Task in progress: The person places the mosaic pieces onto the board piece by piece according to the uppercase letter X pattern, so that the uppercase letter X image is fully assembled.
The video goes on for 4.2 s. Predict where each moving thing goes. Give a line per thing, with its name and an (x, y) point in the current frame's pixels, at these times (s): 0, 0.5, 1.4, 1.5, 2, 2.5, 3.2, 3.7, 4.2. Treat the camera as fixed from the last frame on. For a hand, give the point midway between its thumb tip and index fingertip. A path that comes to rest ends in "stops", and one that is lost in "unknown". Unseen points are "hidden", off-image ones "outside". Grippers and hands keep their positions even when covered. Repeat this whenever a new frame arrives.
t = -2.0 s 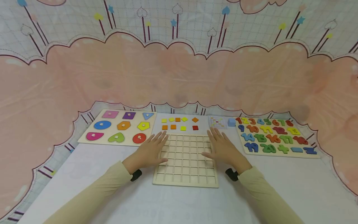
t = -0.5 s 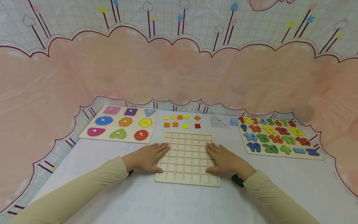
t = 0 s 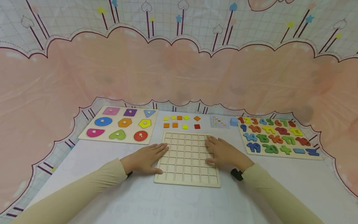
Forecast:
orange square tile: (197, 118) (197, 118) (197, 118) (197, 118) (197, 118) (195, 120) (191, 122) stops
right hand: (201, 151) (196, 136) (194, 117) (195, 116) (195, 117) (192, 119) (188, 122) (187, 124) (186, 125)

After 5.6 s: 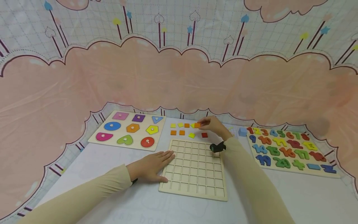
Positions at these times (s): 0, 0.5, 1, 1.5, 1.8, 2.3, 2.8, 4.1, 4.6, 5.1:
orange square tile: (197, 125) (193, 130) (186, 141) (183, 146) (181, 147) stops
right hand: (194, 126) (192, 131) (184, 141) (180, 147) (179, 148) (178, 149) (179, 149) (184, 129) (180, 132) (180, 133)

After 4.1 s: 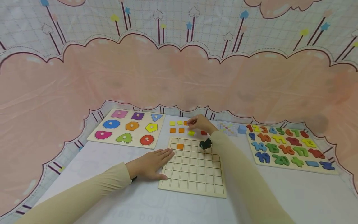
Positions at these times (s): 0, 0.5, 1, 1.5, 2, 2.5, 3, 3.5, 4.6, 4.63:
orange square tile: (181, 131) (181, 131) (181, 131) (182, 132) (182, 132) (183, 131) (184, 131) (188, 138) (188, 153) (187, 153)
right hand: (184, 127) (179, 130) (179, 131) (179, 132) (180, 132) (180, 131) (182, 131) (185, 139) (185, 153) (185, 153)

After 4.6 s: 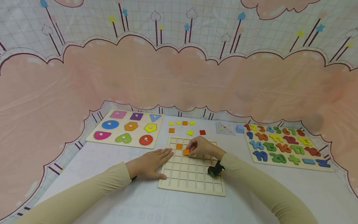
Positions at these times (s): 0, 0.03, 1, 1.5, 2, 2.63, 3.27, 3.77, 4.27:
right hand: (184, 153) (184, 153) (183, 153) (183, 153) (193, 136) (200, 129) (197, 133) stops

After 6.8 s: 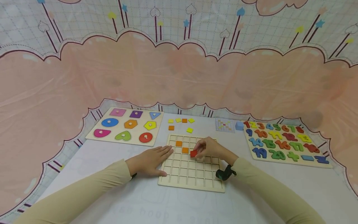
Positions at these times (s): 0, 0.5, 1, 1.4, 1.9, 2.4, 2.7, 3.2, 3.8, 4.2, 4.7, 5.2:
right hand: (191, 155) (191, 157) (191, 158) (190, 158) (191, 158) (190, 154) (191, 142) (189, 130) stops

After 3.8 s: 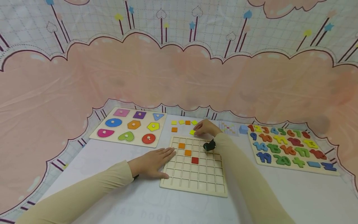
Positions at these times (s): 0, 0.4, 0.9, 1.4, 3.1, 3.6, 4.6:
yellow square tile: (192, 132) (192, 131) (193, 131) (193, 132) (201, 144) (203, 152) (204, 155)
right hand: (190, 132) (189, 132) (189, 133) (191, 133) (198, 145) (201, 153) (201, 155)

